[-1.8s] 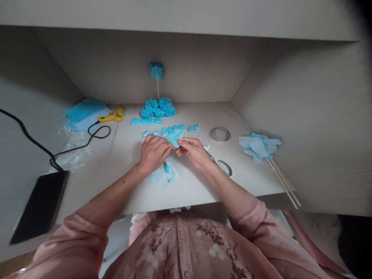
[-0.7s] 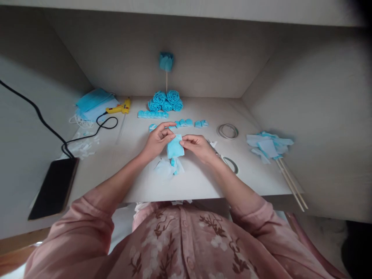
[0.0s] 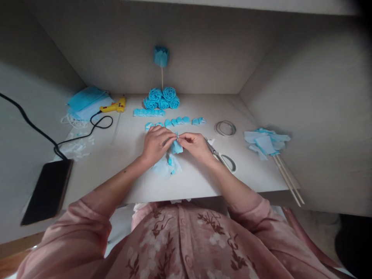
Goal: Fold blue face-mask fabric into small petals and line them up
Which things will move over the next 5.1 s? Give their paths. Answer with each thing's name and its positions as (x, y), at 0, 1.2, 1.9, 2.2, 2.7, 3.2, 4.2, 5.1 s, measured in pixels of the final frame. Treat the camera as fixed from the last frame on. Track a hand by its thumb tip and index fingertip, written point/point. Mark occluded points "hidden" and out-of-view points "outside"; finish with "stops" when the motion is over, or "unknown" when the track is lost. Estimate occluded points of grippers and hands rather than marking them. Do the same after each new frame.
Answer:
blue and white mask fabric piece: (177, 146) (175, 144) (181, 137) (181, 137) (181, 137) (181, 136) (180, 138) (179, 139)
left hand: (176, 139)/(177, 140) (163, 129)/(162, 131) (157, 128)/(159, 132) (154, 129)/(157, 134) (155, 123)/(154, 136) (165, 130)/(160, 130) (115, 105)/(117, 108) unknown
right hand: (177, 141)/(176, 144) (179, 140)/(178, 141) (186, 133)/(183, 136) (186, 133)/(183, 136) (186, 133)/(184, 136) (186, 133)/(184, 136) (185, 133)/(183, 137) (184, 135)/(181, 138)

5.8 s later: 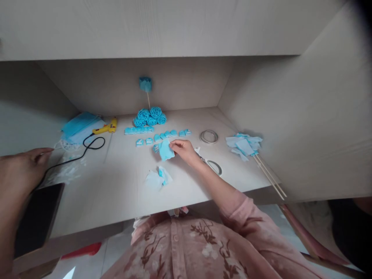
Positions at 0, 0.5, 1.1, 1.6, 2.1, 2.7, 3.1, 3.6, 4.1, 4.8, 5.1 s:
blue and white mask fabric piece: (166, 150) (166, 150) (165, 151) (165, 152) (164, 149) (164, 149) (166, 153) (166, 150) (159, 144) stops
right hand: (169, 146)/(168, 149) (169, 146)/(168, 149) (168, 146)/(167, 150) (168, 146)/(167, 149) (168, 144)/(168, 147) (172, 140)/(165, 141) (167, 145)/(164, 139) (169, 144)/(167, 135) (171, 146)/(167, 139) (168, 147)/(169, 148) (168, 148)/(169, 148)

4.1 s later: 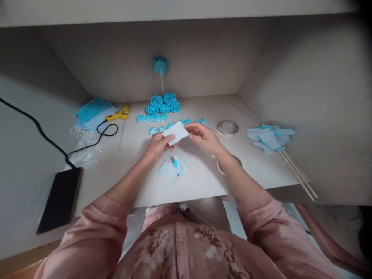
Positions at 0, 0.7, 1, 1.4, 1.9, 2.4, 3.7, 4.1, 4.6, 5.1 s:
blue and white mask fabric piece: (176, 133) (177, 135) (176, 136) (176, 134) (177, 133) (179, 134) (176, 134) (178, 133) (180, 136) (183, 136)
left hand: (177, 136)/(176, 138) (180, 139)/(179, 142) (179, 136)/(179, 140) (183, 140)/(180, 143) (180, 139)/(177, 143) (179, 138)/(177, 139) (179, 136)/(177, 143) (180, 138)/(176, 146) (183, 140)/(180, 147) (181, 138)/(178, 143)
right hand: (188, 136)/(184, 128) (186, 136)/(186, 137) (185, 137)/(186, 137) (185, 136)/(186, 137) (184, 136)/(183, 126) (181, 141)/(179, 133) (182, 143)/(180, 144) (184, 140)/(183, 140) (184, 138)/(184, 134) (183, 141)/(180, 126)

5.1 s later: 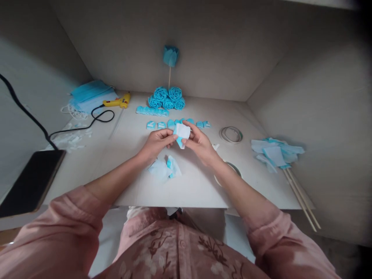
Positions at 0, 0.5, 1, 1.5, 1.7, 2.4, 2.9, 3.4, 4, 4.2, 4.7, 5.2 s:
blue and white mask fabric piece: (182, 134) (183, 139) (181, 143) (179, 143) (177, 143) (177, 142) (177, 145) (184, 139) (183, 137) (184, 135) (183, 137) (185, 141)
left hand: (179, 136)/(175, 140) (180, 137)/(177, 146) (181, 138)/(176, 147) (180, 135)/(176, 145) (179, 136)/(177, 142) (179, 136)/(179, 140) (179, 136)/(179, 138) (179, 136)/(177, 139) (179, 137)/(176, 141) (180, 138)/(177, 142) (182, 140)/(178, 145) (182, 142)/(174, 149)
right hand: (181, 140)/(181, 123) (183, 135)/(180, 128) (187, 137)/(184, 138) (186, 140)/(181, 139) (184, 141)/(179, 140) (180, 141)/(184, 148) (178, 144)/(183, 149) (182, 139)/(183, 144) (192, 128)/(187, 140) (183, 137)/(183, 138) (183, 136)/(186, 142) (194, 126)/(189, 130)

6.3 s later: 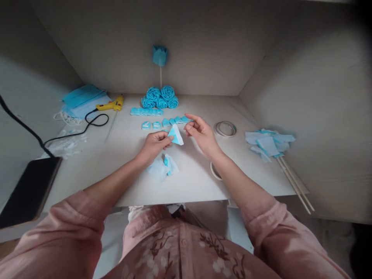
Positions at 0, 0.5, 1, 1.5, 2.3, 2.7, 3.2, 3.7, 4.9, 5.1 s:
right hand: (186, 126)/(184, 116) (183, 136)/(176, 132) (178, 138)/(176, 138) (176, 144)/(172, 131) (176, 139)/(177, 138) (176, 138)/(176, 129) (176, 140)/(173, 133) (177, 140)/(179, 140) (181, 137)/(173, 138) (181, 137)/(173, 138)

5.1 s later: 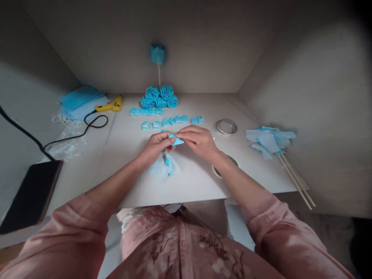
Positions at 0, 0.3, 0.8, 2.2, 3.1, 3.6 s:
right hand: (182, 138)/(173, 139) (182, 135)/(174, 135) (176, 140)/(180, 141) (215, 141)/(213, 143) (216, 141)/(214, 143) (209, 145)/(206, 145)

